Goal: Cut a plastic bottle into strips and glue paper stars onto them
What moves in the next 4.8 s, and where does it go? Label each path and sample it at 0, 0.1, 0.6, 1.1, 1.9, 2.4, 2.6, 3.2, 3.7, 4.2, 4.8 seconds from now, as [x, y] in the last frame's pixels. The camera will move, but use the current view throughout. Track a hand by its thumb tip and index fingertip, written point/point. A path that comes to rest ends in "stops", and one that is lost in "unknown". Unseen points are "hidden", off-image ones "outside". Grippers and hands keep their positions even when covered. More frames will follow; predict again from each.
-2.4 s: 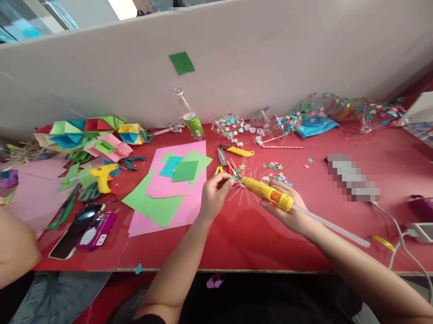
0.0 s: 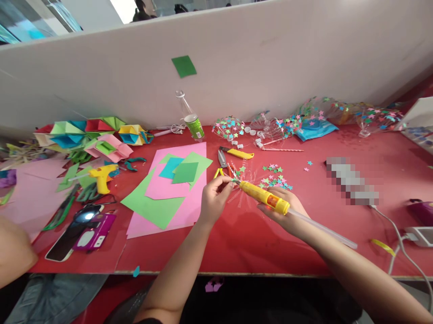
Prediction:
yellow hot glue gun: [265, 197] [265, 197] [266, 196] [249, 235] [255, 228] stops
green paper star: [235, 181] [235, 181] [235, 182] [226, 179] [247, 190] [249, 186] hidden hidden hidden [244, 178] [244, 179]
clear plastic bottle top cut into strips: [241, 186] [241, 186] [241, 186] [241, 186] [241, 186] [241, 186] [241, 186] [244, 175] stops
left hand: [233, 183]/[235, 185] [233, 182]/[235, 185] [234, 186]/[236, 190] [225, 180]/[224, 183] [246, 191]/[244, 194] [247, 185]/[248, 193] [241, 178]/[244, 174] [243, 178]/[243, 174] [243, 178]/[243, 178] stops
right hand: [257, 202]/[269, 209] [257, 202]/[269, 209] [259, 200]/[272, 208] [262, 229]/[253, 232] [254, 190]/[249, 191] [257, 185]/[255, 188] [261, 170]/[260, 175] [251, 176]/[250, 179] [249, 180]/[246, 182] stops

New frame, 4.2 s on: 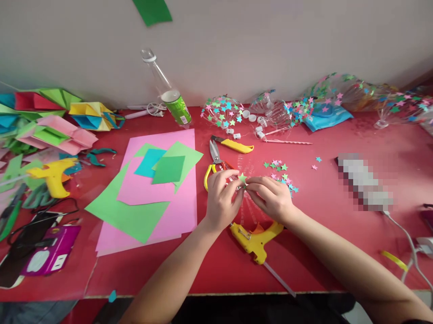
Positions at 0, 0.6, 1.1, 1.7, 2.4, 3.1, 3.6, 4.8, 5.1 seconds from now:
right hand: [250, 190]/[245, 190] [251, 191]/[245, 190] [251, 188]/[247, 189] [251, 187]/[246, 188] [253, 185]/[247, 186] [253, 186]/[247, 187] [252, 185]/[246, 185] [256, 183]/[248, 179] [253, 184]/[248, 176]

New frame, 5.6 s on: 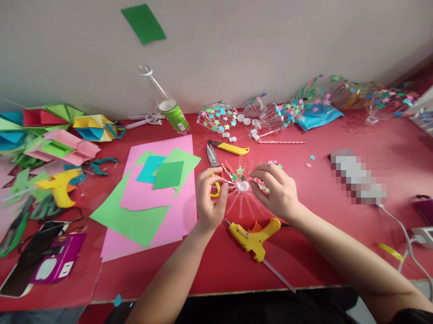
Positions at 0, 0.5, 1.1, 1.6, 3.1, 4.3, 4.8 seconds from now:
green paper star: [235, 177] [235, 177] [234, 182] [234, 186] [235, 181] [252, 184] [252, 184]
left hand: [225, 184]/[224, 181] [226, 184]/[231, 188] [237, 186]/[237, 176] [238, 187]/[237, 181] [239, 188]/[234, 175] [223, 185]/[226, 185] [221, 183]/[221, 198]
right hand: [253, 180]/[249, 179] [248, 181]/[245, 179] [245, 184]/[243, 180] [241, 184]/[242, 182] [252, 179]/[248, 178] [253, 203]/[252, 197] [250, 215]/[251, 209]

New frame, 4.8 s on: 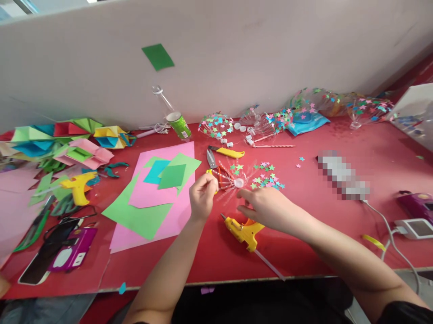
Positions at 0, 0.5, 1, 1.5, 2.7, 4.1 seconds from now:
blue paper star: hidden hidden hidden hidden [255, 188] [223, 184]
left hand: [216, 178]/[216, 191] [236, 189]/[235, 177] [232, 184]/[232, 179] [227, 182]/[230, 179] [236, 191]/[236, 197] [223, 184]/[220, 187]
right hand: [242, 207]/[243, 202] [261, 172]/[255, 169] [264, 175]/[260, 173] [272, 189]/[269, 188] [257, 190]/[255, 193] [255, 228]/[242, 226]

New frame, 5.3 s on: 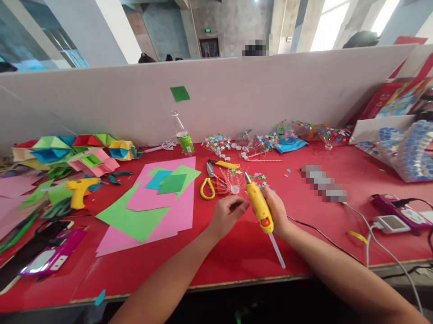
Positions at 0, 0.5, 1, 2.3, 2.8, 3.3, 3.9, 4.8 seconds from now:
yellow hot glue gun: [260, 207] [262, 197] [263, 192] [254, 200] [255, 200] [255, 201] [254, 201] [232, 237]
blue paper star: hidden [248, 200] [232, 188] [228, 185] [228, 185] [228, 184] [228, 184] [217, 177]
left hand: [250, 202]/[246, 210] [249, 202]/[250, 210] [231, 191]/[231, 194] [226, 188]/[227, 192] [226, 188]/[227, 191] [226, 188]/[227, 191] [226, 188]/[227, 190] [216, 179]/[216, 182]
right hand: [251, 204]/[253, 206] [250, 202]/[256, 204] [249, 199]/[250, 200] [245, 206]/[249, 209] [245, 206]/[246, 209] [245, 206]/[246, 210] [245, 206]/[248, 211] [247, 242]/[235, 234]

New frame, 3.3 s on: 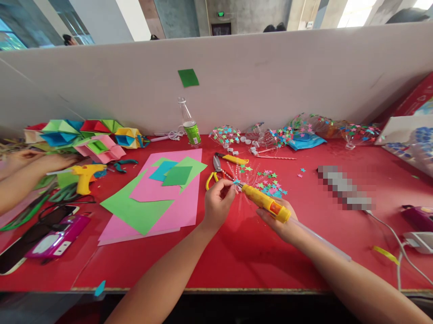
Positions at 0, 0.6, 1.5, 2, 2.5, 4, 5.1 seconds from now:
yellow hot glue gun: [267, 203] [266, 203] [238, 239] [246, 234] stops
blue paper star: [237, 182] [237, 182] [225, 173] [253, 201] [246, 190] [248, 179] [248, 180]
left hand: [234, 186]/[235, 189] [234, 185]/[235, 188] [224, 175]/[224, 178] [251, 199]/[248, 204] [246, 191]/[246, 195] [248, 179]/[248, 179] [246, 181]/[249, 181]
right hand: [256, 208]/[256, 212] [255, 208]/[258, 213] [254, 247]/[242, 236] [261, 207]/[255, 206] [266, 197]/[263, 201] [254, 178]/[254, 180] [253, 180]/[249, 183]

